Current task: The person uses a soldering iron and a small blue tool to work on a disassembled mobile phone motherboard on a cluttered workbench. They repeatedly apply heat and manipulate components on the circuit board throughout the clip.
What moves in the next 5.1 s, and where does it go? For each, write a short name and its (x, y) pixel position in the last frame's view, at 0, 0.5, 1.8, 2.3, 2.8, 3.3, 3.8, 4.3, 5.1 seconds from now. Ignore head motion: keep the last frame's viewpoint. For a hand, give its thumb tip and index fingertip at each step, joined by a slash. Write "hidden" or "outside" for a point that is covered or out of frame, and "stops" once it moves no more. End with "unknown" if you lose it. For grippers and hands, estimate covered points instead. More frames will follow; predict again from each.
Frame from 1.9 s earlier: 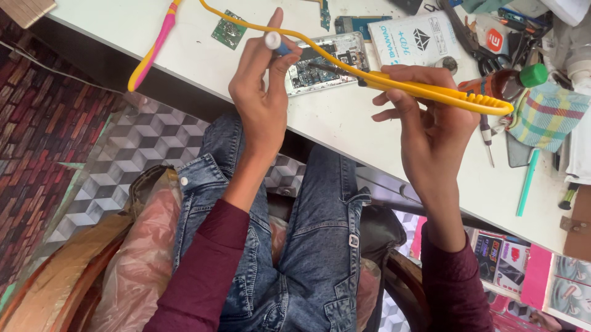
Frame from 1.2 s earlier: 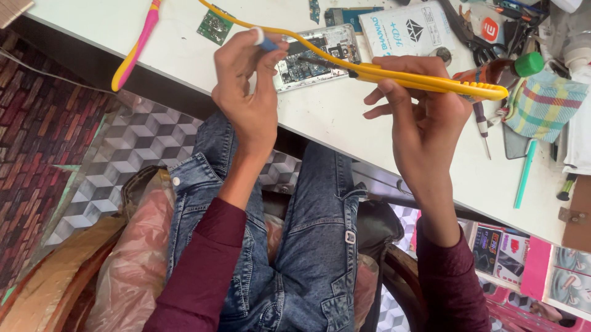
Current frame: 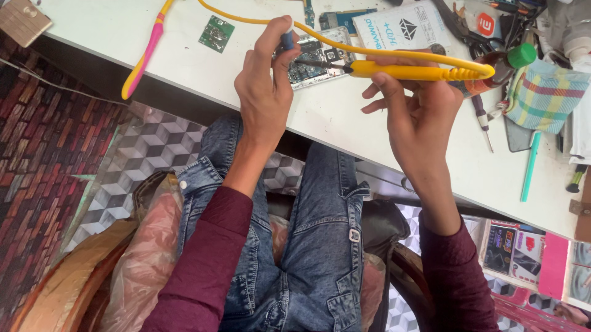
yellow soldering iron: (401, 72) (395, 76) (391, 74) (349, 29) (367, 32) (421, 56) (536, 39) (521, 48) (436, 67)
small blue screwdriver with white cap: (287, 40) (282, 37) (283, 40) (277, 35) (276, 32) (273, 30) (275, 30) (274, 31) (270, 32)
left hand: (288, 51)/(286, 22) (284, 48)/(279, 19) (290, 48)/(280, 20) (281, 46)/(271, 15) (280, 43)/(270, 13) (277, 42)/(265, 10) (280, 42)/(266, 11) (279, 43)/(266, 12) (275, 42)/(259, 12)
right hand: (380, 75)/(381, 60) (372, 74)/(371, 65) (368, 73)/(370, 61) (356, 27)/(363, 19) (357, 37)/(357, 23) (397, 51)/(400, 37) (551, 65)/(529, 49) (508, 67)/(502, 55) (414, 71)/(415, 62)

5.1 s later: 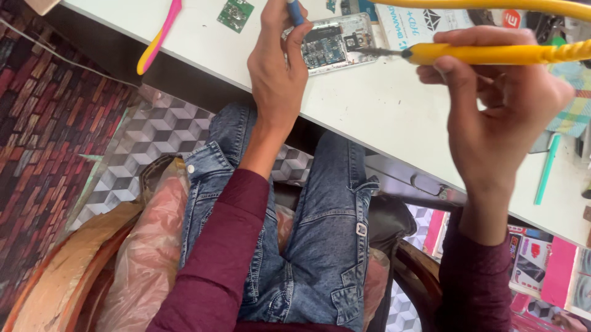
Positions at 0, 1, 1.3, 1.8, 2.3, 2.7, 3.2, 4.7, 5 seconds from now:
yellow soldering iron: (477, 54) (434, 54) (429, 56) (423, 70) (425, 70) (435, 64) (433, 65) (447, 65) (445, 70)
left hand: (299, 25)/outside (301, 27)/(293, 6) (301, 25)/(291, 4) (302, 27)/(295, 6) (300, 31)/(292, 10) (300, 27)/outside (302, 27)/(296, 8) (298, 27)/(290, 12) (298, 27)/outside
right hand: (451, 58)/(454, 49) (413, 53)/(415, 44) (410, 55)/(411, 49) (405, 65)/(404, 64) (408, 69)/(405, 60) (417, 64)/(418, 56) (414, 57)/(419, 55) (429, 62)/(433, 52) (425, 70)/(432, 58)

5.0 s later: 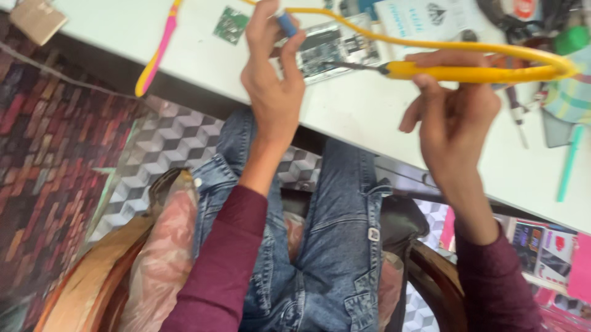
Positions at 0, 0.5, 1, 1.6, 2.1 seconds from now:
yellow soldering iron: (443, 73) (444, 65) (439, 64) (428, 71) (491, 27)
small blue screwdriver with white cap: (287, 25) (283, 21) (280, 17) (284, 31) (325, 49)
left hand: (290, 36)/(272, 6) (286, 34)/(268, 4) (289, 30)/outside (289, 42)/(268, 12) (325, 55)/(314, 33)
right hand: (423, 74)/(429, 61) (424, 68)/(426, 56) (421, 71)/(421, 57) (417, 79)/(409, 73) (467, 34)/(461, 26)

